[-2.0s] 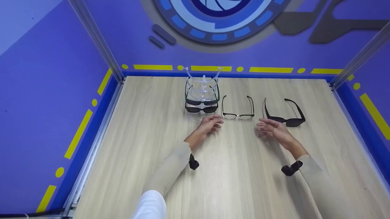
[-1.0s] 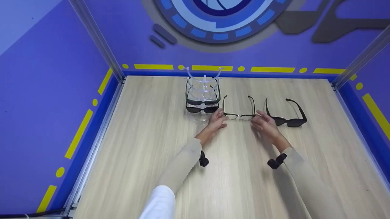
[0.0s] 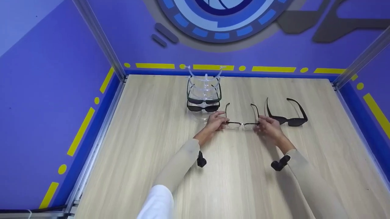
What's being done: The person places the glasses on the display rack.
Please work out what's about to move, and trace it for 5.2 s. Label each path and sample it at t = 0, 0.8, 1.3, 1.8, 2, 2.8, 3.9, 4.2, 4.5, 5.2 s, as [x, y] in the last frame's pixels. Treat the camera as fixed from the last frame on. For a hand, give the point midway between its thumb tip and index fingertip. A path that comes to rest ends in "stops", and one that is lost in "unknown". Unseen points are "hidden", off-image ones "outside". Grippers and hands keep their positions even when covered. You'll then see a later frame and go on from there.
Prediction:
thin black-framed clear eyeglasses: [242, 124] [244, 131] [245, 135] [247, 134] [248, 134] [250, 132] [239, 129] [236, 129] [233, 126] [225, 122]
left hand: [229, 118] [230, 125] [231, 128] [232, 127] [232, 127] [234, 124] [222, 121] [219, 120] [216, 118] [207, 115]
right hand: [260, 121] [261, 127] [263, 131] [266, 127] [266, 126] [269, 123] [259, 121] [255, 120] [252, 118] [245, 113]

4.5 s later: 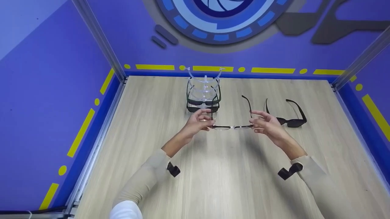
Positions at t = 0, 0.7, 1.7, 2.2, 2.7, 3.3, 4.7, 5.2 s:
thin black-framed clear eyeglasses: [232, 127] [224, 123] [212, 112] [209, 109] [205, 106] [204, 99] [204, 94] [204, 95]
left hand: [215, 119] [206, 116] [193, 107] [191, 103] [188, 99] [187, 94] [189, 89] [189, 89]
right hand: [252, 119] [244, 115] [232, 103] [231, 100] [227, 98] [226, 92] stops

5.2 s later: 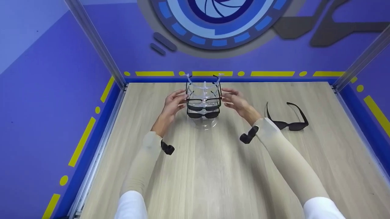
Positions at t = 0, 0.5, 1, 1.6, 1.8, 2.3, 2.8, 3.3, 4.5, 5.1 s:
left hand: [188, 95] [184, 102] [190, 113] [199, 120] [203, 122] [222, 128] [236, 129] [248, 129] [267, 123] [272, 123]
right hand: [224, 95] [230, 101] [239, 113] [250, 122] [255, 122] [271, 122] [297, 122] [312, 126] [312, 122] [311, 122]

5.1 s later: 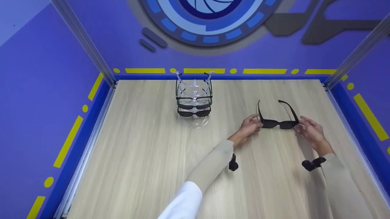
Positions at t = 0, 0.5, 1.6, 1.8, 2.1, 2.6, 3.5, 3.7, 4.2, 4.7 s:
thick black sunglasses: [279, 123] [278, 129] [270, 132] [266, 132] [263, 133] [259, 137] [246, 145] [244, 145] [248, 141] [246, 134]
left hand: [263, 122] [262, 123] [254, 122] [251, 123] [248, 124] [243, 126] [228, 134] [227, 134] [228, 130] [227, 122]
right hand: [301, 120] [298, 126] [290, 128] [287, 127] [284, 126] [279, 126] [265, 133] [264, 132] [269, 127] [271, 123]

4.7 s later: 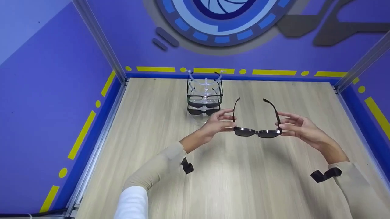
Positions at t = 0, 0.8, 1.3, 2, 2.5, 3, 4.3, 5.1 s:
thick black sunglasses: [257, 132] [247, 119] [239, 109] [222, 98] [215, 90] [210, 86] stops
left hand: [236, 120] [226, 105] [218, 96] [201, 87] [195, 80] [190, 77] stops
right hand: [281, 122] [272, 110] [264, 100] [248, 89] [240, 81] [234, 77] [230, 80] [231, 81]

